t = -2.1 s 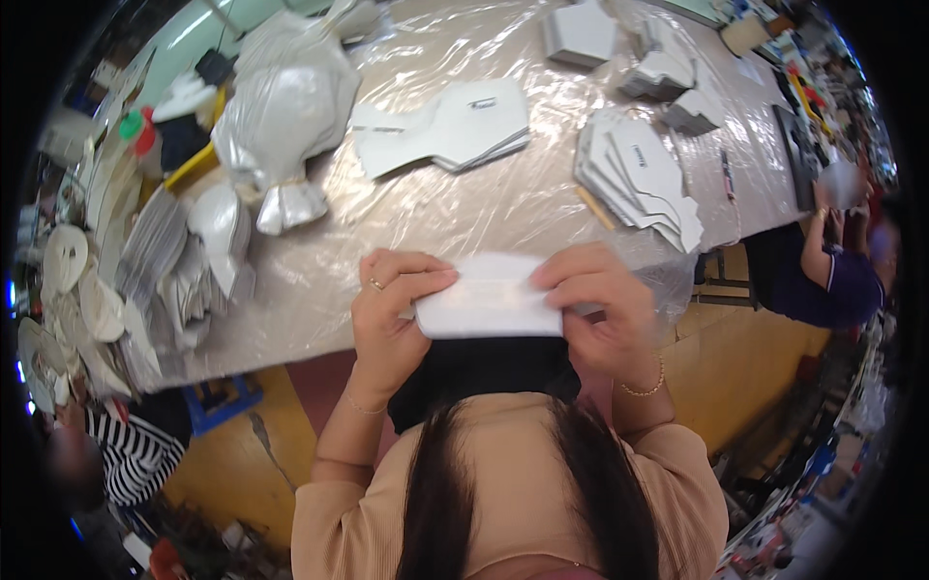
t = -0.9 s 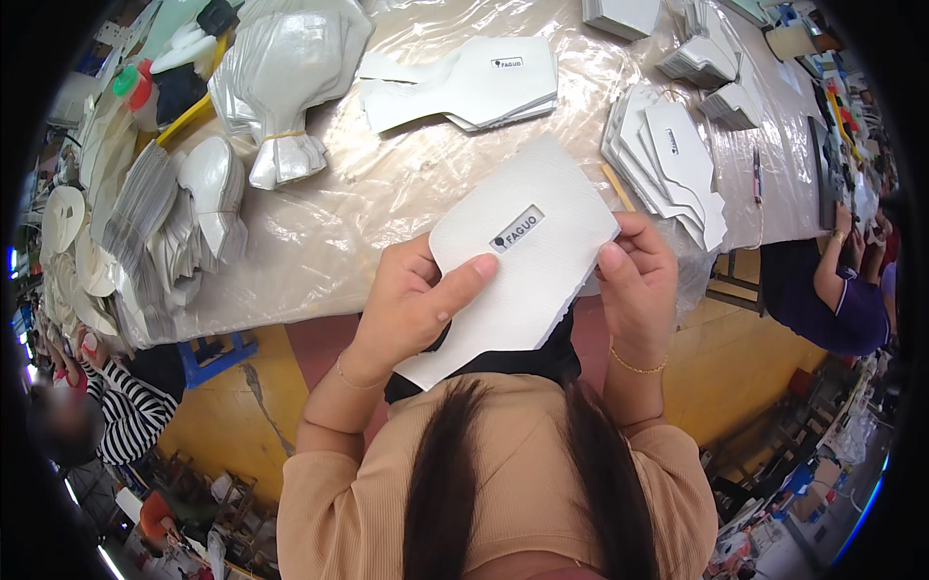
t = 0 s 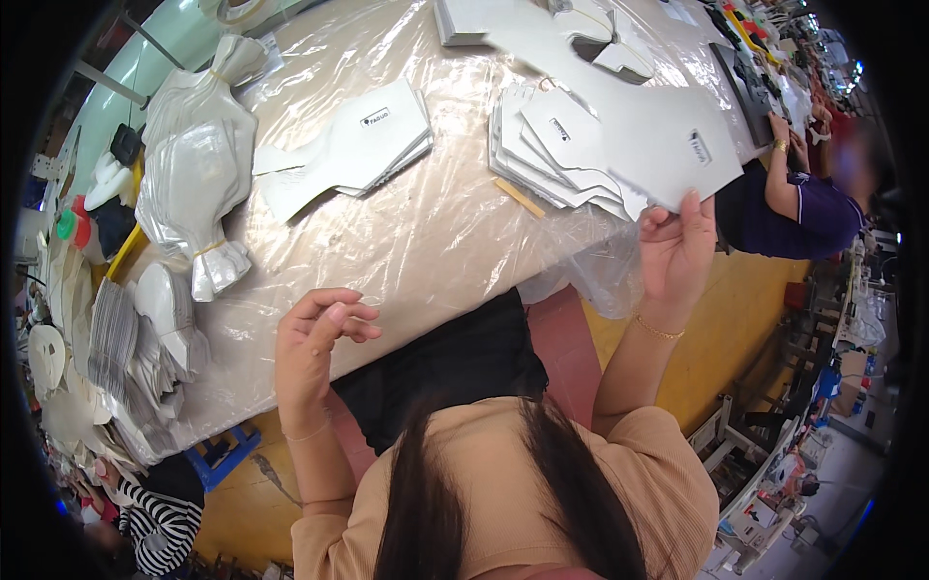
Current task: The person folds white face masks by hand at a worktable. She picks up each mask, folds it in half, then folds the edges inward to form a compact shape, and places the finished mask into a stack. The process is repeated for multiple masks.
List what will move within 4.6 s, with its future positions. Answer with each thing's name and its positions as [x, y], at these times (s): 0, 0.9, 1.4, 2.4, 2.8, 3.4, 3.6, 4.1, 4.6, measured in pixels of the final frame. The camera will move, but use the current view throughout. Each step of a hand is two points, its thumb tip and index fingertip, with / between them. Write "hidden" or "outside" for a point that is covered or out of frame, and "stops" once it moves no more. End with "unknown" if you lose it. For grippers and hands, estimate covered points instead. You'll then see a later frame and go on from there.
white shoe upper panel with logo: [660, 138] [549, 143] stops
white shoe upper panel with logo: [367, 138] [367, 138] [361, 152] [315, 260] [323, 270] [396, 298] [401, 296] [357, 278] [305, 278]
left hand: [340, 307]/[355, 297] [329, 275]/[323, 261] [334, 207]/[290, 175] [275, 280]/[285, 234] [307, 352]/[309, 316] [462, 380]/[479, 372] [464, 379]/[483, 368] [359, 316]/[355, 285] [332, 336]/[335, 308]
right hand: [695, 196]/[691, 165] [451, 122]/[447, 94] [405, 131]/[398, 95] [404, 239]/[399, 152] [408, 238]/[398, 174] [381, 251]/[355, 199] [388, 245]/[361, 204] [397, 277]/[398, 258] [368, 320]/[345, 302]

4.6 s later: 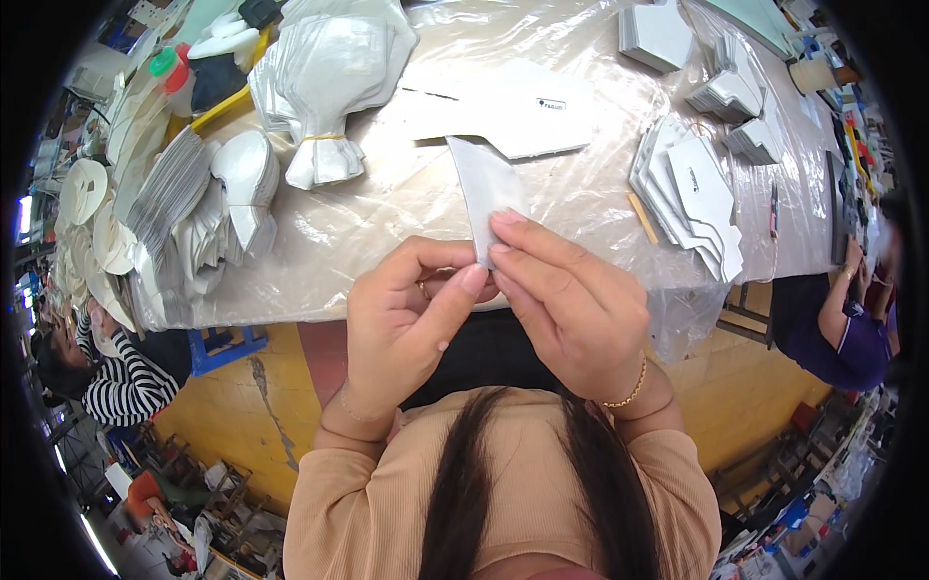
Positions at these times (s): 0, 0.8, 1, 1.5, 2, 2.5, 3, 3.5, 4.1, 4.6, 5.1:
white shoe upper panel with logo: [489, 203] [480, 214] [491, 216] [504, 233] [507, 233] [503, 223] [550, 237] [522, 223] [519, 245] [526, 255] [538, 236]
left hand: [469, 272]/[479, 247] [491, 274]/[495, 260] [498, 284]/[510, 265] [513, 285]/[523, 272] [521, 284]/[529, 270] [551, 295]/[517, 271] [524, 276]/[503, 285] [538, 288]/[513, 280] [522, 281]/[480, 294] [491, 249]/[478, 272] [486, 236]/[451, 247]
right hand: [509, 271]/[503, 245] [515, 270]/[515, 252] [527, 279]/[526, 256] [545, 270]/[553, 263] [531, 278]/[540, 245] [537, 265]/[544, 262] [614, 233]/[604, 228] [519, 271]/[547, 230] [544, 247]/[546, 237] [588, 227]/[579, 218] [639, 215]/[626, 208]

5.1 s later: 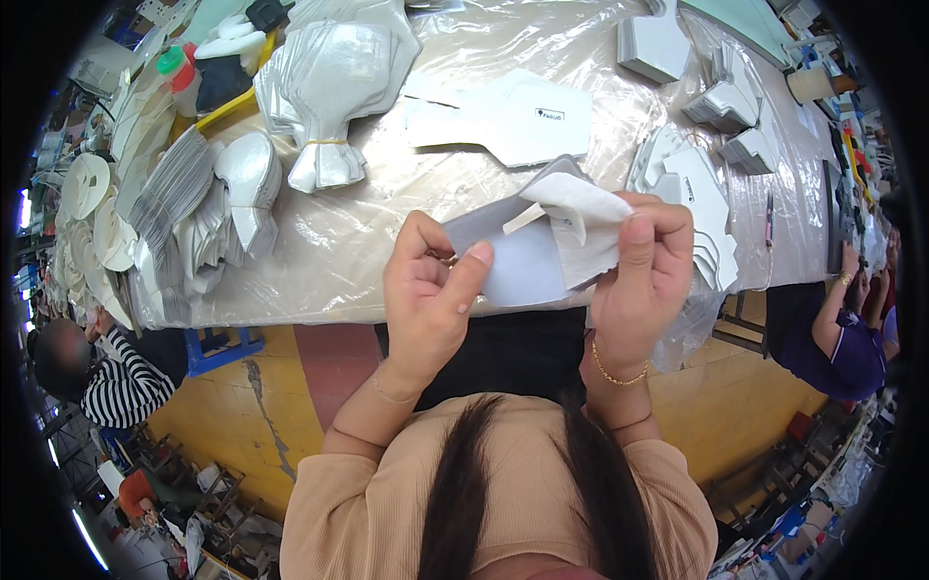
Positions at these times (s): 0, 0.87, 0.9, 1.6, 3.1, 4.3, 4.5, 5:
white shoe upper panel with logo: [534, 242] [538, 229] [538, 229] [560, 258] [530, 285] [527, 269] [526, 268] [489, 264]
left hand: [484, 241]/[449, 251] [538, 269]/[498, 212] [538, 272]/[501, 214] [525, 265]/[507, 174] [457, 306]/[497, 304] [504, 269]/[490, 192] [504, 269]/[498, 241] [464, 265]/[444, 236]
right hand: [633, 221]/[621, 216] [548, 247]/[593, 181] [551, 239]/[590, 186] [589, 217]/[594, 204] [531, 226]/[552, 220] [556, 244]/[570, 234] [548, 239]/[560, 236] [505, 247]/[522, 243]

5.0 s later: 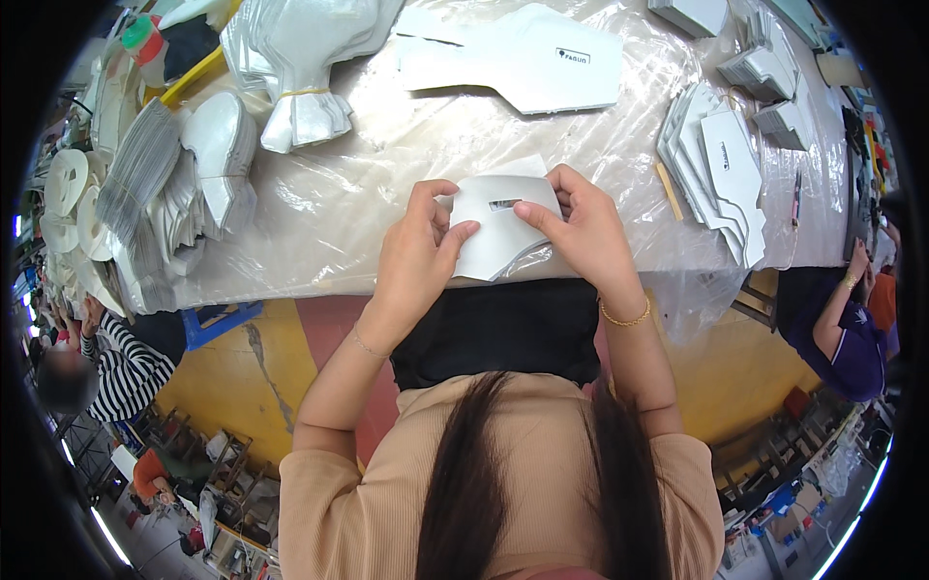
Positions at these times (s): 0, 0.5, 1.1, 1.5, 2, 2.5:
left hand: [470, 225]/[446, 192] [470, 233]/[468, 211] [476, 241]/[482, 205] [475, 241]/[484, 204] [472, 243]/[490, 208] [482, 254]/[498, 216]
right hand: [517, 206]/[536, 200] [517, 205]/[534, 200] [517, 207]/[533, 196] [515, 203]/[533, 191] [519, 207]/[533, 197] [544, 207]/[555, 201]

